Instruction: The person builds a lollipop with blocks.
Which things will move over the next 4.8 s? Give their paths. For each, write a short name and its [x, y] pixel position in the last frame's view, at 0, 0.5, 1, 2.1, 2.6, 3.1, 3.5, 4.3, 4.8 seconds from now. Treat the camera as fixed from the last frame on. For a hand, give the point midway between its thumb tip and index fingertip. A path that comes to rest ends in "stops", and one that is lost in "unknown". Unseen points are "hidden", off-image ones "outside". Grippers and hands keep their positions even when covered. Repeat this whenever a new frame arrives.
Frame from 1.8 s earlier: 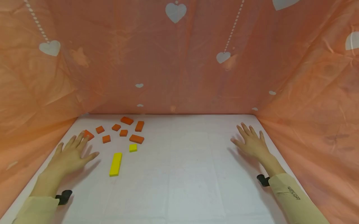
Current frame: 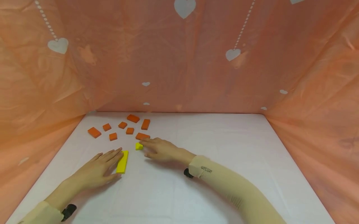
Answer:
long yellow block: [122, 162] [122, 162] [123, 161] [127, 159] [154, 153] [182, 157] [190, 164] [190, 167] [190, 167]
small yellow square block: [139, 146] [139, 147] [139, 147] [145, 142] [165, 131] [189, 130] [196, 140] [193, 150] [192, 150]
left hand: [120, 165] [121, 165] [122, 165] [124, 164] [151, 159] [179, 163] [188, 169] stops
right hand: [140, 150] [136, 151] [137, 150] [143, 144] [163, 133] [187, 132] [195, 141] [191, 150] [191, 150]

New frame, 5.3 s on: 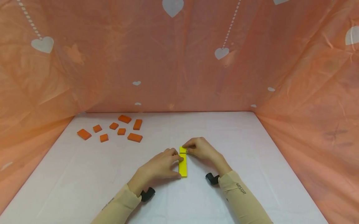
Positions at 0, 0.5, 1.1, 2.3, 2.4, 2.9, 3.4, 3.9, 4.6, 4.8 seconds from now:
orange rectangular block: [135, 138] [135, 138] [135, 138] [135, 138] [135, 138] [135, 138] [135, 138] [136, 138] [141, 137] [149, 134]
left hand: [179, 170] [179, 170] [179, 169] [179, 169] [178, 166] [146, 139] [128, 139] [129, 140] [135, 139] [143, 138]
right hand: [183, 149] [182, 151] [182, 151] [183, 150] [184, 148] [182, 155] [180, 161] stops

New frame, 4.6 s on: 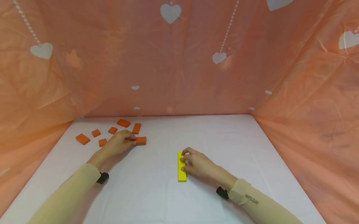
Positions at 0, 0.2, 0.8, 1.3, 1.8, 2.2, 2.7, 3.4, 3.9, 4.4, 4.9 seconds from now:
orange rectangular block: [140, 141] [148, 138] [171, 142] [179, 146] [181, 148] stops
left hand: [134, 142] [141, 142] [165, 145] [174, 148] [175, 150] [176, 151] [175, 152] [176, 151] [176, 151] [164, 142] [133, 132]

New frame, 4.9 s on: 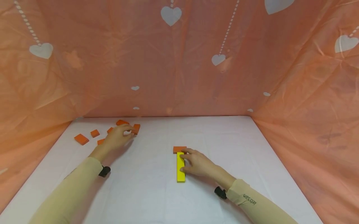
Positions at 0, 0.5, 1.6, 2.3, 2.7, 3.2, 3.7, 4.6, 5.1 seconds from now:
small orange square block: [119, 136] [119, 137] [127, 130] [156, 131] [169, 136] [174, 142] [175, 144] stops
left hand: [133, 133] [119, 136] [125, 131] [153, 133] [166, 137] [172, 143] [173, 145] stops

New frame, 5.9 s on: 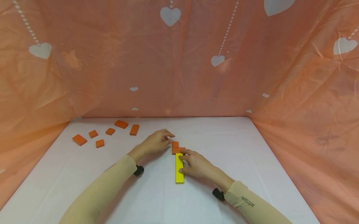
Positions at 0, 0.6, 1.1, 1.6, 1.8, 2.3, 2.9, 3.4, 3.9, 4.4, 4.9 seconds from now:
small orange square block: [100, 143] [100, 143] [100, 143] [100, 143] [101, 143] [102, 142] [119, 133] [144, 128] [167, 130] [181, 138] [182, 144]
left hand: [171, 140] [133, 128] [105, 138] [98, 144] [98, 144] [99, 141] [117, 133] [140, 129] [165, 131] [180, 139] [181, 145]

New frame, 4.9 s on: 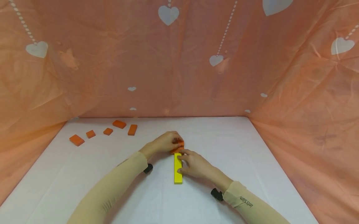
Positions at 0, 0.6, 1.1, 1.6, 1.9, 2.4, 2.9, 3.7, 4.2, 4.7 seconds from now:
orange rectangular block: [132, 130] [132, 130] [132, 130] [132, 130] [132, 130] [132, 130] [132, 130] [133, 130] [141, 131] [155, 135]
left hand: [180, 145] [180, 144] [179, 145] [179, 145] [179, 144] [160, 131] [134, 127] [132, 131] [140, 133] [154, 138]

